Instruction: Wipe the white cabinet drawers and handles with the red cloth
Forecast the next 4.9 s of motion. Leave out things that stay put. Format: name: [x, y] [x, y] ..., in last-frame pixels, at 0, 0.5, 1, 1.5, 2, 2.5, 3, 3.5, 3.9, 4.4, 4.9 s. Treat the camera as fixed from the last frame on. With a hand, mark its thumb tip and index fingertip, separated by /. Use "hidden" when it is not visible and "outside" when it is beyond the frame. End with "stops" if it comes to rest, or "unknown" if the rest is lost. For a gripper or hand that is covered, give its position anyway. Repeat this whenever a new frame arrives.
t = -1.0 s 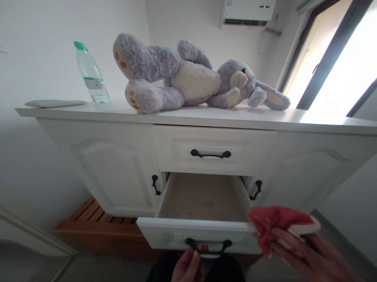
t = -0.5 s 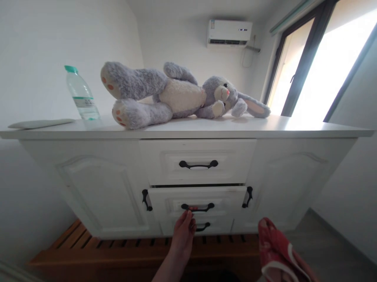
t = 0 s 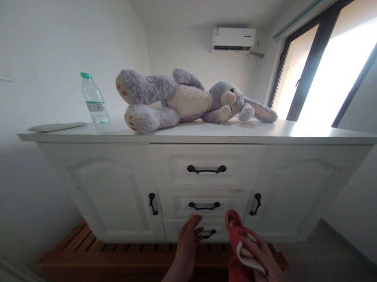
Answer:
red cloth with white trim: [187, 209] [156, 198] [228, 194] [236, 213] [193, 219] [173, 204] [222, 197] [220, 211] [183, 209] [209, 200] [199, 201]
left hand: [194, 215]/[198, 217] [159, 217]/[153, 209] [231, 214]/[222, 204] [242, 222]/[242, 217] [194, 222]/[195, 220] [173, 214]/[174, 210] [227, 209]/[222, 199] [223, 227]/[216, 217] [181, 221]/[178, 212] [211, 215]/[209, 201] [199, 219]/[197, 206]

